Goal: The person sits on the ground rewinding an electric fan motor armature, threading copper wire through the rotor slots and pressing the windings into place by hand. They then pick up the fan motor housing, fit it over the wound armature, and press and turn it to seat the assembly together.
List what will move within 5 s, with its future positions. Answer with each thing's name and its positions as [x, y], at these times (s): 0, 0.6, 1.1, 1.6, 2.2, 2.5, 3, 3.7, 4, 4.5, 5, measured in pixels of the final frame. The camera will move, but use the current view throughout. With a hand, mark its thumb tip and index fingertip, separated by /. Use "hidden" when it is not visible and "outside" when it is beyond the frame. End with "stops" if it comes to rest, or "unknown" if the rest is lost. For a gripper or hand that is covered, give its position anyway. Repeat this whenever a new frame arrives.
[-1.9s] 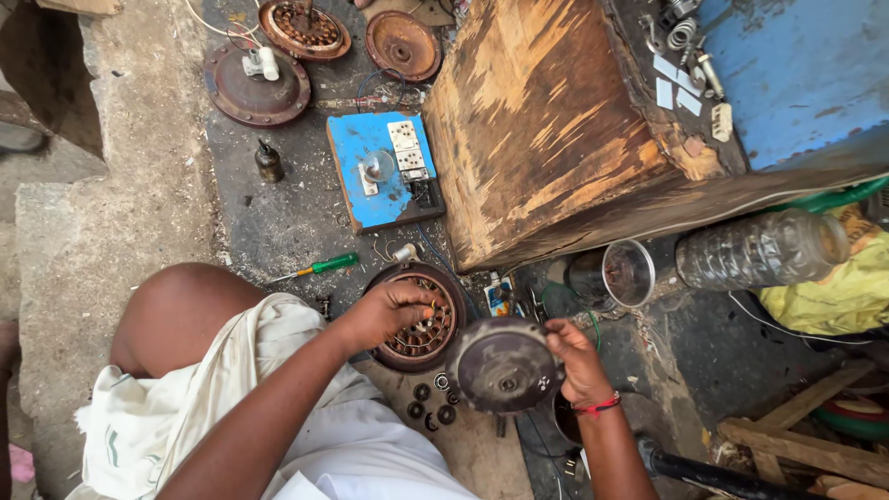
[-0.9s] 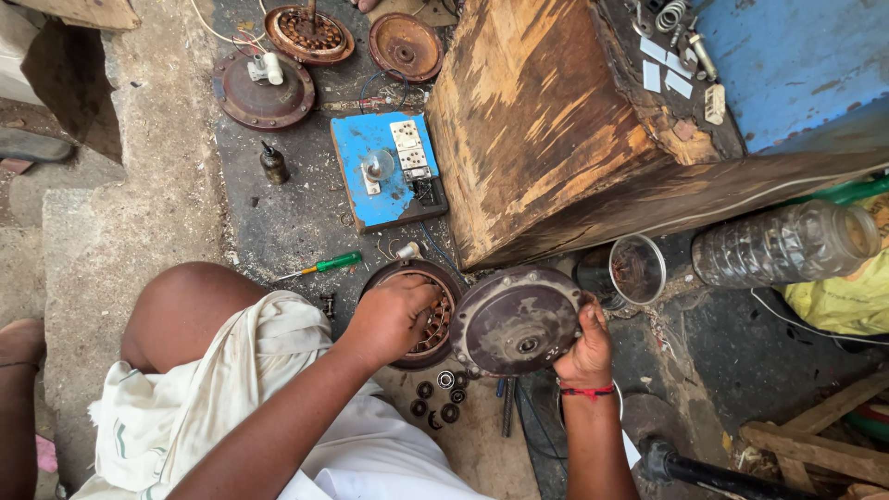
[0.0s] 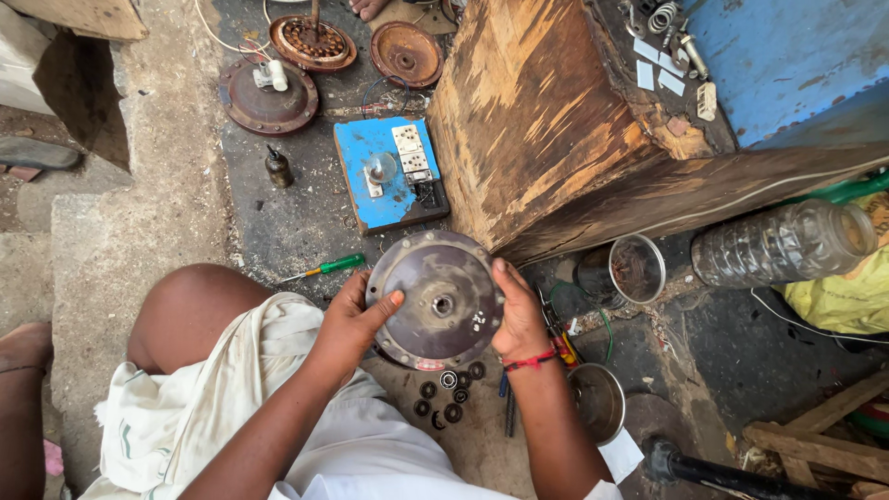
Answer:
dark maroon round fan motor cover: [435, 300] [428, 307] [423, 312] [421, 316] [417, 321] stops
left hand: [397, 296]/[400, 277] [390, 300]/[390, 286] [386, 306]/[384, 291] [385, 311]/[384, 297] [380, 317]/[378, 301] [383, 313]/[382, 298] [382, 311]/[381, 298] [383, 320]/[382, 307] [384, 322]/[382, 309] [386, 324]/[362, 305] [383, 330]/[354, 304]
right hand: [499, 263]/[487, 258] [487, 268]/[474, 264] [481, 272]/[468, 266] [476, 276]/[462, 272] [470, 278]/[457, 276] [472, 279]/[458, 276] [470, 280]/[456, 277] [462, 287]/[456, 287] [460, 289]/[456, 291] [459, 290]/[458, 289] [460, 293]/[464, 287]

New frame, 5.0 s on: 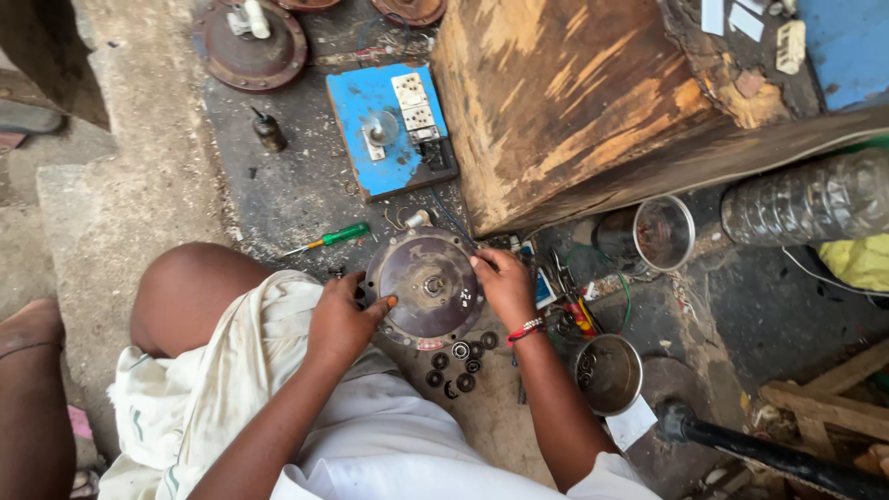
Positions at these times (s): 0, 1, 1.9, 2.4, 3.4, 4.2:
dark maroon round fan motor cover: [426, 287] [433, 281] [439, 282] [440, 294] [460, 297] [456, 292]
left hand: [392, 299]/[361, 271] [401, 282]/[382, 283] [406, 286]/[391, 277] [398, 294]/[388, 288] [422, 330]/[410, 310] [418, 304]/[398, 303]
right hand: [472, 256]/[476, 249] [435, 315]/[441, 243] [427, 323]/[436, 245] [440, 317]/[453, 266] [475, 318]/[502, 276] [469, 321]/[489, 251]

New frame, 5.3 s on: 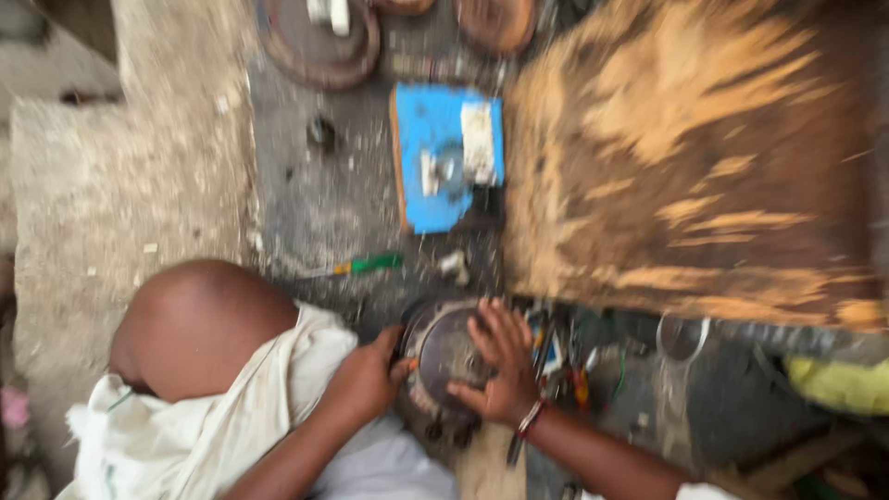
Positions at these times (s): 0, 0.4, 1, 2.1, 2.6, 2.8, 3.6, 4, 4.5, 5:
dark maroon round fan motor cover: [453, 358] [463, 335] [465, 322] [458, 321] [452, 324] [449, 324] [444, 324] [453, 320] stops
left hand: [415, 359]/[399, 323] [421, 336]/[403, 303] [429, 319]/[407, 294] [426, 341]/[404, 332] [414, 325]/[403, 321] [412, 322]/[398, 323] [398, 314]/[388, 311] [405, 310]/[398, 307] [407, 317]/[401, 302] [407, 324]/[402, 311]
right hand: [447, 388]/[469, 319] [467, 370]/[495, 299] [497, 319]/[512, 298] [490, 309]/[501, 278] [497, 308]/[504, 284] [497, 305]/[500, 283] [492, 326]/[494, 321] [496, 337]/[498, 335] [504, 326]/[506, 320] [500, 335]/[503, 332]

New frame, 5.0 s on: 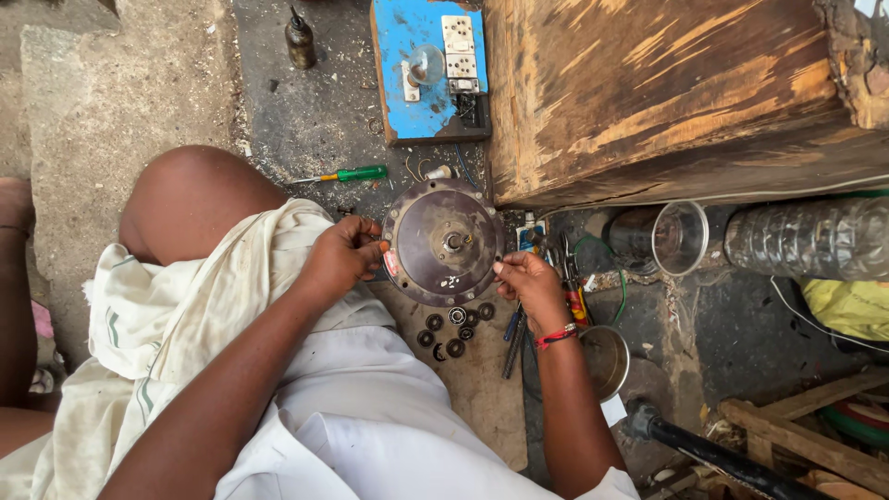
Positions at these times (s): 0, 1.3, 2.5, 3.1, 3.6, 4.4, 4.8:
dark maroon round fan motor cover: [443, 243] [457, 245] [451, 235] [447, 245] [448, 250] [469, 245] [523, 227]
left hand: [396, 237]/[392, 228] [401, 227]/[413, 220] [416, 218]/[402, 225] [417, 231]/[393, 231] [410, 231]/[395, 237] [437, 224]/[417, 228] [495, 199]/[463, 210]
right hand: [496, 261]/[499, 260] [514, 229]/[509, 224] [498, 234]/[514, 205] [498, 241]/[497, 242] [503, 243]/[499, 249] [527, 229]/[512, 230] [567, 213]/[545, 208]

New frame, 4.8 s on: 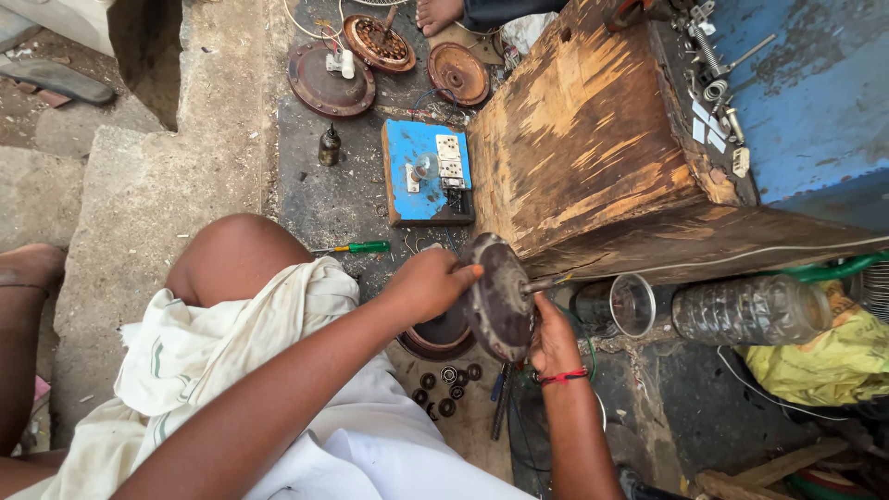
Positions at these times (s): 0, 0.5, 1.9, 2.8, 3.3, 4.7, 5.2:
dark maroon round fan motor cover: [501, 299] [518, 311] [481, 315] [540, 314] [507, 326] [461, 320] [457, 320]
copper-wound armature with steel shaft: hidden hidden [466, 325] [511, 308] [487, 323] hidden hidden
left hand: [480, 271]/[452, 281] [554, 302]/[514, 276] [434, 320]/[435, 255] [564, 399]/[539, 324] [518, 388]/[496, 363] [438, 369]/[434, 363] [427, 364]/[426, 362]
right hand: [537, 289]/[518, 286] [528, 284]/[502, 289] [456, 298]/[429, 305] [537, 327]/[497, 306] [525, 295]/[500, 298] [501, 279]/[497, 282] [499, 282]/[497, 286]

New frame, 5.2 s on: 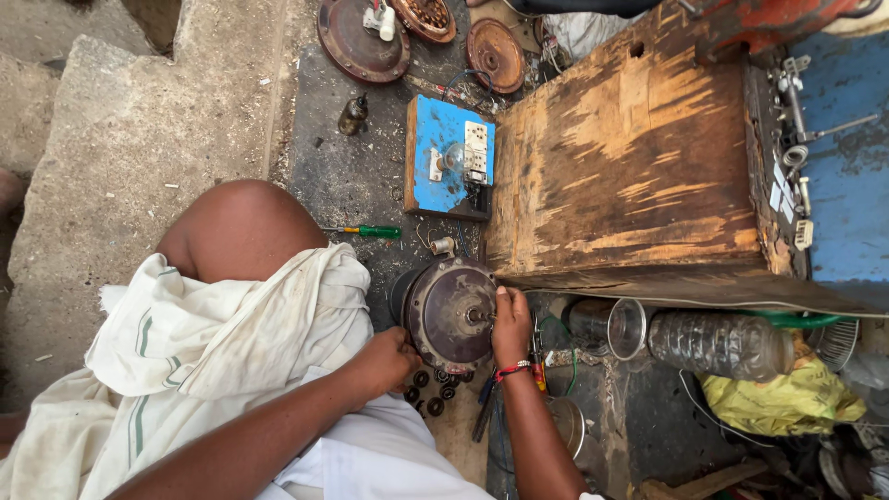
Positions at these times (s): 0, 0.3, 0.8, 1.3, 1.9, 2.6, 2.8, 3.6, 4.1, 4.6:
left hand: [420, 357]/[417, 354] [417, 353]/[417, 351] [413, 305]/[388, 306] [414, 301]/[395, 304] [416, 284]/[392, 290] [419, 288]/[400, 291] [419, 293]/[398, 296] [433, 312]/[410, 310] [417, 308]/[396, 306] [426, 293]/[392, 292]
right hand: [502, 283]/[498, 285] [497, 281]/[498, 282] [492, 290]/[500, 295] [488, 286]/[495, 294] [480, 300]/[490, 292] [480, 294]/[488, 291] [472, 314]/[488, 289] [481, 315]/[486, 313] [482, 325]/[481, 307] [480, 308]/[485, 289]

